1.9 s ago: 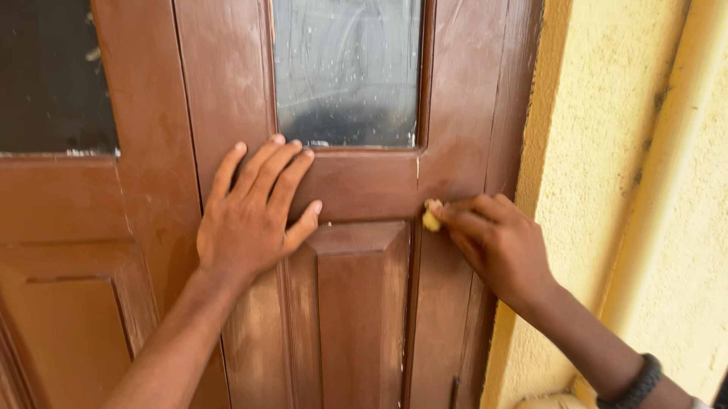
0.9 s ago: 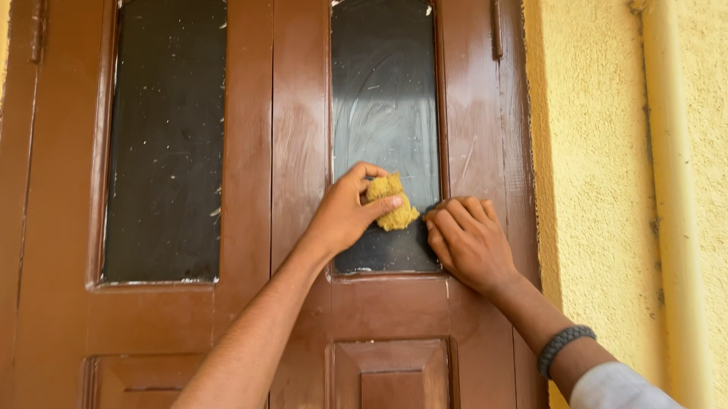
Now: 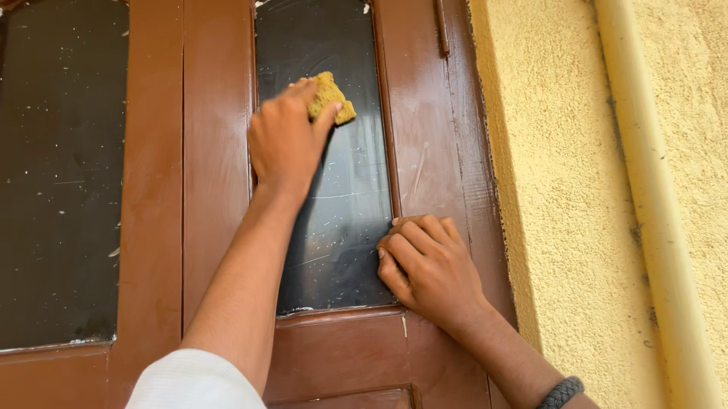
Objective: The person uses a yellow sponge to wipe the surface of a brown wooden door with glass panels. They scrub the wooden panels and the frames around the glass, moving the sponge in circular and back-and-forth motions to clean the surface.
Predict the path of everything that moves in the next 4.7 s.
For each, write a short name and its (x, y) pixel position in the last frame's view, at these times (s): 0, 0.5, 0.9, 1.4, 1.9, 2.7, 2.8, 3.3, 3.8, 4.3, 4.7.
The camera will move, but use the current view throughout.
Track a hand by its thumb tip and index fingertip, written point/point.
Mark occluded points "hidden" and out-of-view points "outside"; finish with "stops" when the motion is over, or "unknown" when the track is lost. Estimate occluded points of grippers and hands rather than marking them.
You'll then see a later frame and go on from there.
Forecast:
yellow sponge: (328, 99) (320, 85) (296, 124) (317, 193) (333, 252) (269, 239) (284, 142) (295, 302) (295, 302) (361, 171) (323, 295)
left hand: (346, 114)/(326, 85) (320, 102)/(319, 93) (273, 140)/(278, 134) (290, 208)/(301, 187) (311, 281)/(304, 244) (288, 323)/(276, 326) (289, 324)/(278, 329) (241, 291)/(248, 284) (248, 286)/(255, 278) (259, 291)/(262, 284) (257, 290)/(258, 274)
right hand: (383, 253)/(388, 248) (386, 252)/(390, 250) (383, 254)/(386, 250) (383, 251)/(386, 244) (352, 291)/(355, 263) (292, 248)/(267, 235) (295, 147)/(292, 145) (340, 293)/(309, 289) (349, 300)/(317, 298) (378, 169)/(373, 173) (350, 298)/(326, 291)

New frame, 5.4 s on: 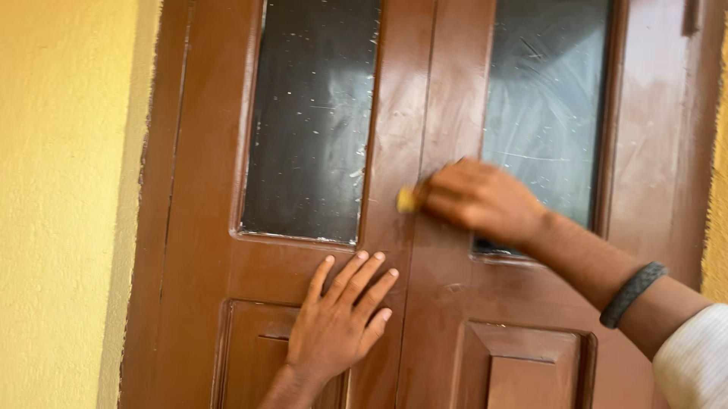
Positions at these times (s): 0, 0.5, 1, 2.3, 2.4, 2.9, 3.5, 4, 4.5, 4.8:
yellow sponge: (407, 200) (369, 201) (360, 178) (373, 290) (377, 293) (424, 256) (416, 255) (398, 307) (411, 356) (445, 244)
left hand: (389, 314)/(389, 271) (351, 276)/(319, 241) (334, 273)/(318, 239) (331, 269)/(319, 237) stops
right hand: (431, 193)/(417, 187) (404, 197)/(383, 193) (385, 181)/(362, 174) (412, 297)/(381, 279) (412, 294)/(380, 281) (441, 273)/(441, 261) (435, 275)/(429, 254) (433, 310)/(430, 300) (432, 379)/(432, 360) (438, 261)/(466, 258)

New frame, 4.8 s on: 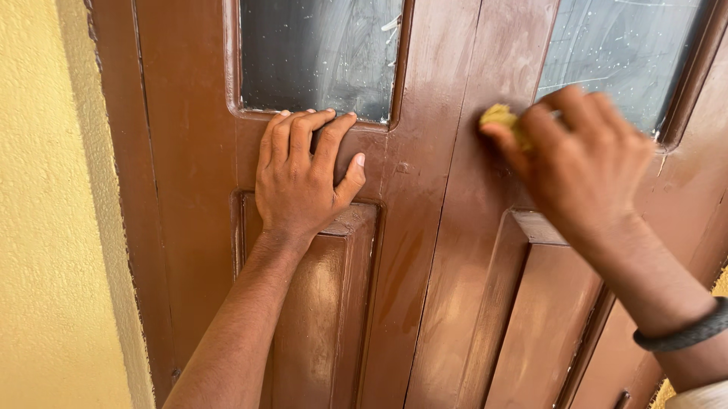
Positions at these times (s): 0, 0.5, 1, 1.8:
yellow sponge: (500, 122) (463, 203) (444, 232) (452, 229)
right hand: (489, 143)/(525, 138) (506, 211)/(486, 206) (447, 265)/(437, 224) (467, 255)/(447, 243)

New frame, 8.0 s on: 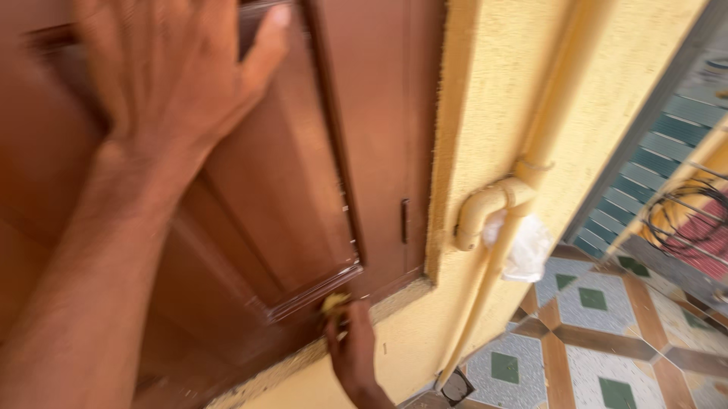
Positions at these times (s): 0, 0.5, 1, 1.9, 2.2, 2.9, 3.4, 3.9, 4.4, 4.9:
yellow sponge: (336, 306) (356, 283) (360, 168) outside outside outside outside outside outside outside
right hand: (338, 316)/(342, 309) (366, 290)/(371, 282) (371, 177)/(365, 146) outside outside outside outside outside outside outside

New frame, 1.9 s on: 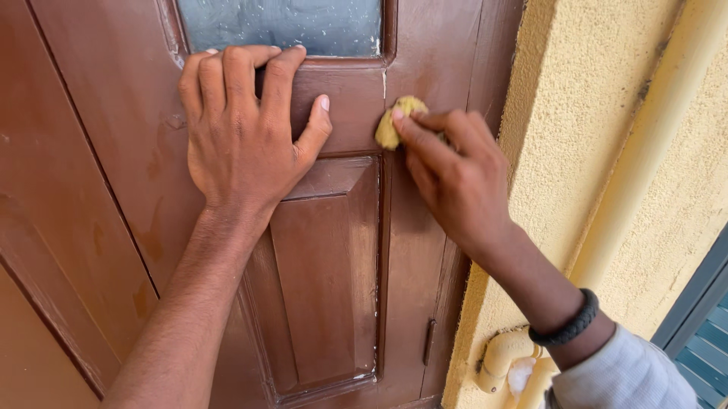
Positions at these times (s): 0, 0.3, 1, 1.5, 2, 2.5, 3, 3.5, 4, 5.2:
yellow sponge: (398, 120) (417, 14) (412, 19) (436, 32) (392, 141) (401, 54) (353, 39) (347, 46) (348, 46) outside
left hand: (309, 103)/(288, 65) (312, 98)/(291, 64) (318, 94)/(295, 54) (313, 93)/(289, 54) (315, 90)/(291, 53) (314, 95)/(289, 56) (316, 98)/(290, 46) stops
right hand: (411, 135)/(401, 106) (434, 38)/(419, 17) (445, 21)/(409, 11) (451, 66)/(422, 43) (425, 133)/(392, 117) (411, 84)/(387, 68) (364, 70)/(346, 43) (366, 68)/(348, 44) (358, 73)/(340, 45) outside

